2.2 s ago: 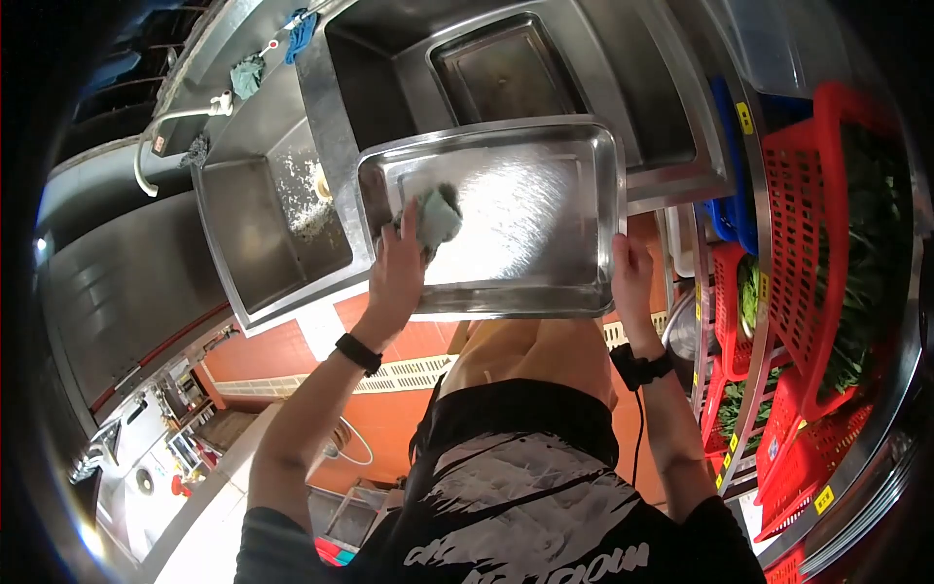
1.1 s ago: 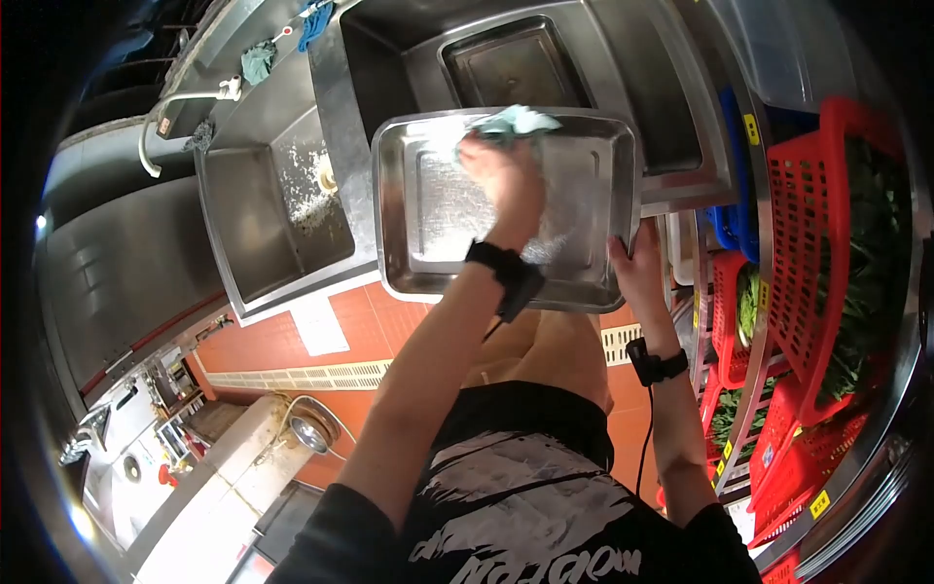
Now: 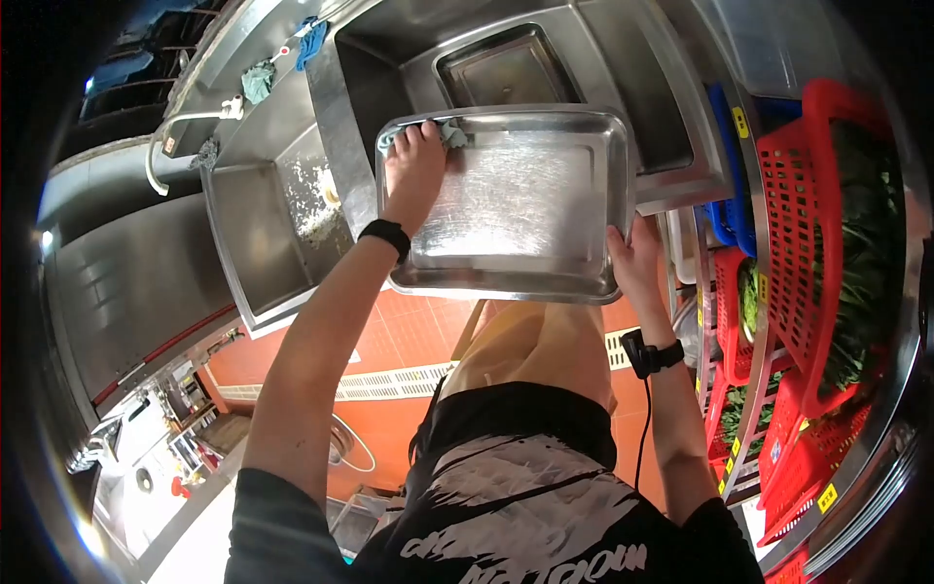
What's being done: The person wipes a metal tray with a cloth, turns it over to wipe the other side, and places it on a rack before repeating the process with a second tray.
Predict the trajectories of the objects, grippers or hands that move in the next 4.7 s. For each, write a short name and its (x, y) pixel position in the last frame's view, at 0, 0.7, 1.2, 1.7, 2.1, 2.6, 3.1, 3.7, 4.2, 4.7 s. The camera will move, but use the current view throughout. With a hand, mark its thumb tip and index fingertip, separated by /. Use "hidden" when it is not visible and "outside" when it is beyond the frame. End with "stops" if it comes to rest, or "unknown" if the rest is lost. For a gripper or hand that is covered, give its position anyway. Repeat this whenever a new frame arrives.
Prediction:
rectangular metal tray: (506, 203) (500, 236) (501, 232) (495, 230) (494, 224) (501, 204) (505, 210) (501, 221) stops
light green cloth: (423, 137) (462, 204) (436, 237) (506, 260) (489, 148) (584, 173) (482, 261) (605, 235) (569, 255) (420, 191)
left hand: (444, 146)/(427, 136) (479, 250)/(494, 220) (443, 290)/(468, 254) (485, 284)/(499, 246) (493, 160)/(461, 153) (619, 193)/(599, 171) (491, 289)/(495, 269) (588, 257)/(601, 233) (549, 292)/(579, 271) (435, 235)/(440, 209)
right hand: (613, 227)/(618, 208) (608, 252)/(621, 259) (605, 249)/(621, 260) (605, 240)/(618, 251) (602, 234)/(614, 236) (628, 223)/(615, 226) (632, 216)/(622, 226) (630, 220)/(625, 220) (631, 214)/(626, 215) (636, 219)/(632, 231)

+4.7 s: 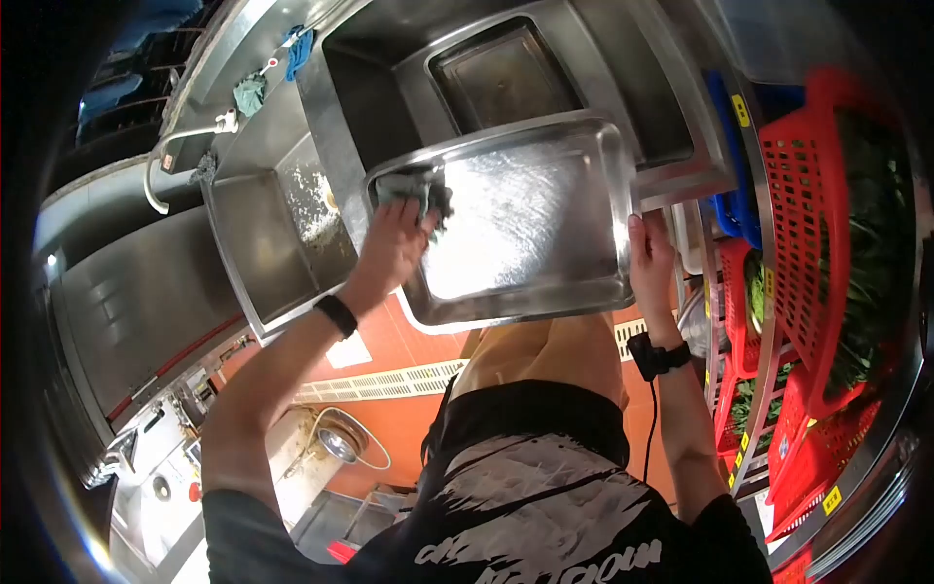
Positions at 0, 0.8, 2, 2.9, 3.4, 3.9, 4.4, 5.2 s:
rectangular metal tray: (505, 222) (488, 221) (296, 278) (279, 341) (260, 356) (292, 339) (281, 296) (285, 308)
light green cloth: (414, 197) (551, 296) (175, 339) (177, 332) (164, 395) (209, 385) (189, 347) (146, 312)
left hand: (433, 240)/(436, 214) (549, 332)/(566, 320) (155, 360)/(170, 307) (166, 330)/(161, 320) (146, 393)/(136, 359) (168, 367)/(161, 324) (166, 343)/(158, 304) (202, 326)/(101, 301)
right hand: (635, 216)/(632, 228) (600, 245)/(601, 234) (601, 432)/(550, 341) (415, 489)/(501, 482) (348, 457)/(409, 488) (359, 404)/(418, 433) (357, 371)/(412, 386) (329, 363)/(318, 314)

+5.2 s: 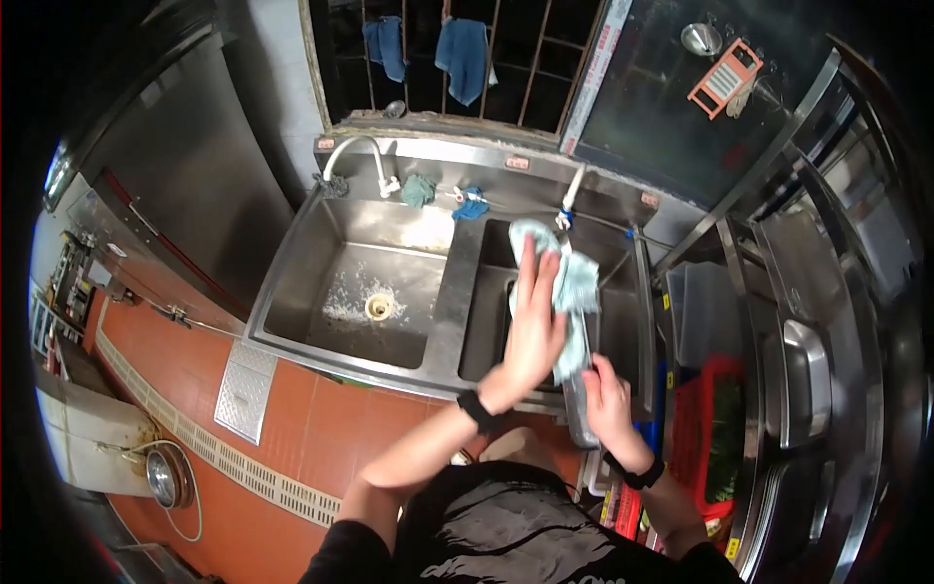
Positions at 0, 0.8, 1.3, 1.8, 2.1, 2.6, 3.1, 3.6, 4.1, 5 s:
rectangular metal tray: (575, 345) (590, 336) (616, 313) (616, 296) (610, 254) (606, 272) (624, 267) (636, 262) (653, 232) (533, 347)
light green cloth: (560, 289) (588, 264) (602, 377) (469, 362) (481, 313) (464, 242) (459, 254) (542, 345) (409, 362) (408, 255)
left hand: (556, 318)/(564, 261) (582, 296)/(577, 233) (583, 401)/(601, 341) (459, 355)/(463, 335) (473, 299)/(472, 271) (463, 268)/(451, 231) (448, 250)/(465, 242) (528, 356)/(522, 315) (401, 355)/(399, 334) (412, 291)/(403, 264)
right hand: (588, 369)/(591, 354) (603, 339)/(601, 330) (635, 298)/(622, 303) (678, 290)/(673, 274) (637, 354)/(628, 312) (596, 377)/(594, 327) (599, 404)/(600, 363) (614, 347)/(615, 305) (679, 360)/(683, 338) (613, 371)/(595, 368)

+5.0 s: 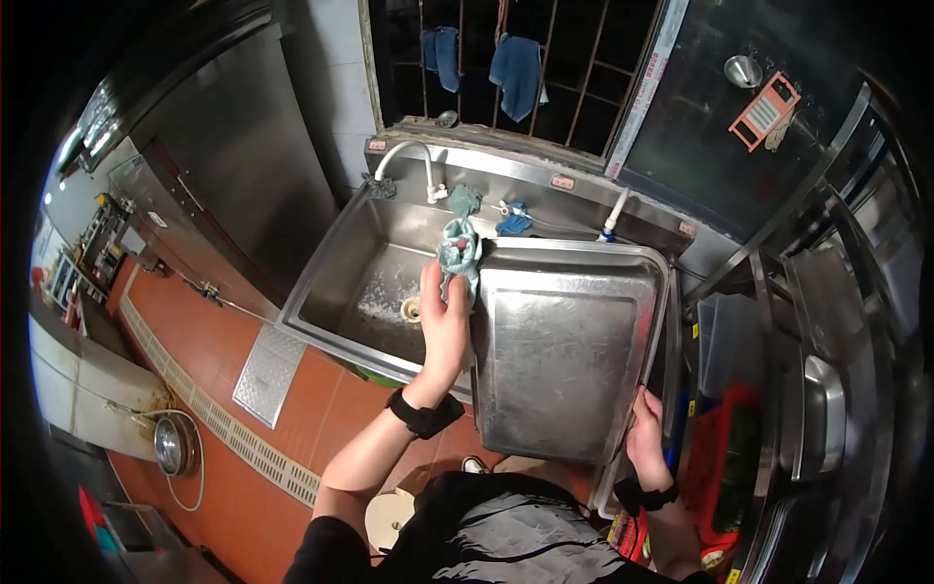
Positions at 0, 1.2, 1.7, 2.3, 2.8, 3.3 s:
rectangular metal tray: (566, 359) (576, 361) (570, 341) (588, 333) (640, 298) (638, 302)
light green cloth: (460, 257) (573, 285) (497, 266) (546, 249) (551, 322) (567, 335)
left hand: (461, 292)/(454, 265) (571, 309)/(582, 280) (495, 277)/(488, 247) (555, 273)/(554, 227) (563, 340)/(561, 299) (570, 360)/(586, 325)
right hand: (640, 389)/(623, 385) (629, 392)/(628, 404) (634, 386)/(620, 399) (637, 388)/(622, 402) (686, 366)/(672, 358) (689, 371)/(673, 365)

